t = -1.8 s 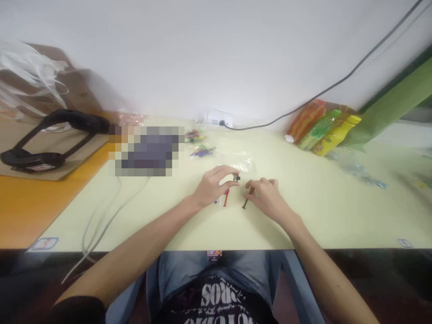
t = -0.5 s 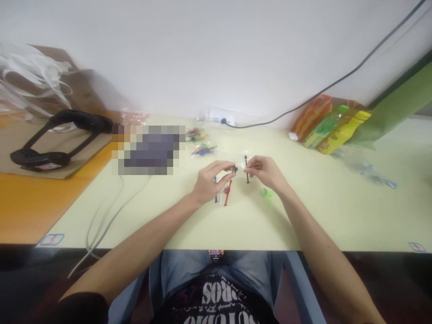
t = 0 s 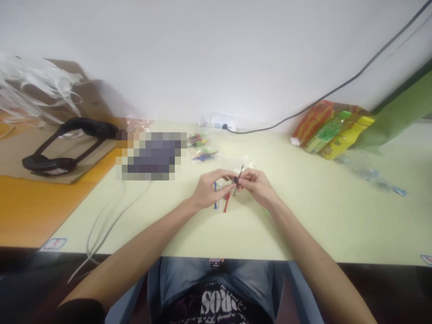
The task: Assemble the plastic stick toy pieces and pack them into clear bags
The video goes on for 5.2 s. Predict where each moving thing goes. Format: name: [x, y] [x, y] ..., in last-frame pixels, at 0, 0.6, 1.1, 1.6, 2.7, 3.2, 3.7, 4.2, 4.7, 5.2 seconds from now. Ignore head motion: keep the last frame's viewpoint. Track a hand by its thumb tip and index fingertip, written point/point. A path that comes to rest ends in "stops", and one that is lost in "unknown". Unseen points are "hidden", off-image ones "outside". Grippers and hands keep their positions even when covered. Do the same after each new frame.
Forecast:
black suction-cup toy piece: [235, 180] [236, 180] [236, 180] [237, 183] [234, 198] [232, 195] hidden hidden hidden hidden
black plastic stick: [238, 180] [239, 181] [239, 182] [239, 184] [236, 202] [234, 200] [234, 201] stops
green suction-cup toy piece: hidden hidden hidden hidden [268, 199] [266, 200] [257, 209] [246, 198] [242, 193] [241, 191]
green plastic stick: [269, 212] [269, 212] [269, 212] [269, 212] [269, 212] [269, 212] [269, 212] [269, 212] [272, 193] [267, 191]
left hand: [234, 186]/[236, 177] [235, 186]/[237, 178] [234, 185]/[238, 178] [234, 186]/[239, 181] [235, 203]/[238, 199] [234, 202]/[237, 194] [248, 214]/[260, 206] [247, 206]/[250, 198] [241, 196]/[248, 192] [241, 195]/[247, 190]
right hand: [237, 181]/[239, 181] [240, 184]/[241, 182] [239, 184]/[242, 182] [239, 185]/[242, 183] [267, 204]/[265, 196] [265, 204]/[263, 198] [252, 212]/[250, 196] [265, 200]/[274, 195] [277, 200]/[277, 205] [273, 194]/[274, 195]

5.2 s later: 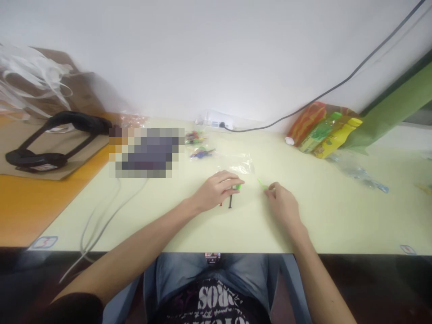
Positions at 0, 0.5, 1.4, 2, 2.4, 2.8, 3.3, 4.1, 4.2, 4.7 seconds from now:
green suction-cup toy piece: [238, 187] [238, 187] [238, 185] [236, 181] [235, 179] [234, 178] [236, 182] [239, 189] [239, 189] [237, 186]
green plastic stick: [263, 186] [264, 188] [265, 185] [249, 172] [248, 178] [247, 180] [243, 184] [245, 189] [245, 189] [245, 192]
left hand: [238, 191]/[244, 186] [238, 191]/[243, 187] [238, 191]/[243, 185] [236, 188]/[239, 179] [236, 186]/[237, 178] [236, 184]/[237, 177] [239, 187]/[239, 181] [241, 191]/[244, 188] [240, 191]/[243, 186] [240, 191]/[243, 180]
right hand: [268, 191]/[269, 192] [269, 188]/[268, 189] [266, 181]/[265, 185] [249, 169]/[246, 170] [248, 177]/[245, 179] [248, 182]/[245, 178] [243, 185]/[242, 184] [243, 193]/[246, 190] [244, 191]/[246, 188] [242, 187]/[242, 183]

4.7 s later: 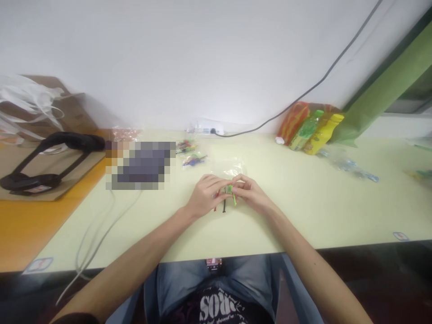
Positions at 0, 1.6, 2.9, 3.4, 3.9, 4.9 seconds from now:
green suction-cup toy piece: [229, 190] [248, 198] stops
green plastic stick: [234, 196] [245, 198] stops
clear plastic bag: [229, 167] [223, 169] [216, 175] hidden hidden [171, 219]
yellow stick toy: hidden [196, 199] [196, 199] [196, 199] [196, 201] [212, 208]
left hand: [231, 195]/[233, 184] [211, 171]/[211, 173] [197, 180]/[202, 158] unknown

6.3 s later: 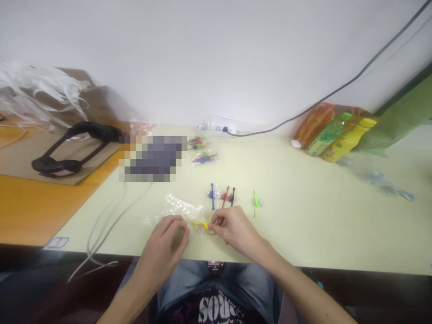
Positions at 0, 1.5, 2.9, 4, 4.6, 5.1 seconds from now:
clear plastic bag: [181, 214] [189, 220] [185, 216] [186, 214] [189, 213] [185, 215]
yellow stick toy: [202, 225] [191, 226] [176, 223] [176, 221] [181, 223] [174, 226]
blue stick toy: [212, 195] [212, 195] [211, 195] [225, 201] [191, 220] [182, 222]
left hand: [187, 231]/[186, 234] [194, 242]/[201, 204] [180, 236]/[181, 197] [183, 234]/[184, 195] [186, 233]/[188, 194] [185, 233]/[187, 195]
right hand: [210, 228]/[211, 232] [208, 223]/[206, 224] [214, 207]/[218, 210] [244, 203]/[243, 207] [207, 217]/[209, 218] [199, 223]/[199, 222]

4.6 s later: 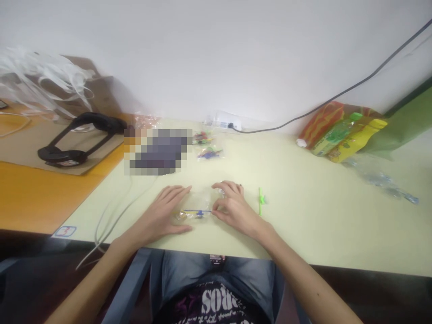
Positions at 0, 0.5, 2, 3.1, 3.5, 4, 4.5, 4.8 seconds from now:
yellow stick toy: [187, 216] [180, 219] stops
blue stick toy: [200, 213] [191, 215] stops
white stick toy: hidden hidden [220, 194] [208, 203] [204, 201] [191, 206] [182, 208] [182, 209]
left hand: [192, 226]/[194, 188] [191, 226]/[193, 189] [191, 221]/[190, 188] [191, 223]/[191, 186] [187, 224]/[184, 181] [187, 224]/[186, 183] [189, 223]/[189, 184] [190, 226]/[191, 187]
right hand: [213, 211]/[215, 213] [205, 217]/[205, 216] [221, 195]/[221, 192] [209, 203]/[212, 206] [218, 201]/[213, 200] [199, 199]/[199, 203] [191, 210]/[191, 209] [211, 197]/[210, 197]

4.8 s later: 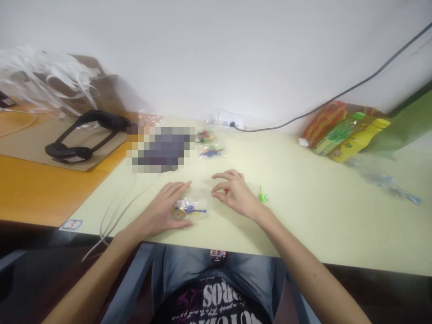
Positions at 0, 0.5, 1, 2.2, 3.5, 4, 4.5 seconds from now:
clear plastic bag: [191, 206] [193, 203] [194, 200] stops
red stick toy: [229, 187] [226, 193] [224, 189] [214, 191] [202, 196] [195, 200] [191, 202]
left hand: [192, 222]/[193, 183] [196, 222]/[195, 183] [197, 218]/[194, 181] [196, 213]/[194, 179] stops
right hand: [213, 194]/[211, 194] [226, 189]/[224, 189] [226, 187]/[224, 190] [228, 195]/[222, 194] [211, 196]/[209, 197] [207, 197]/[203, 198] [253, 195]/[251, 198]

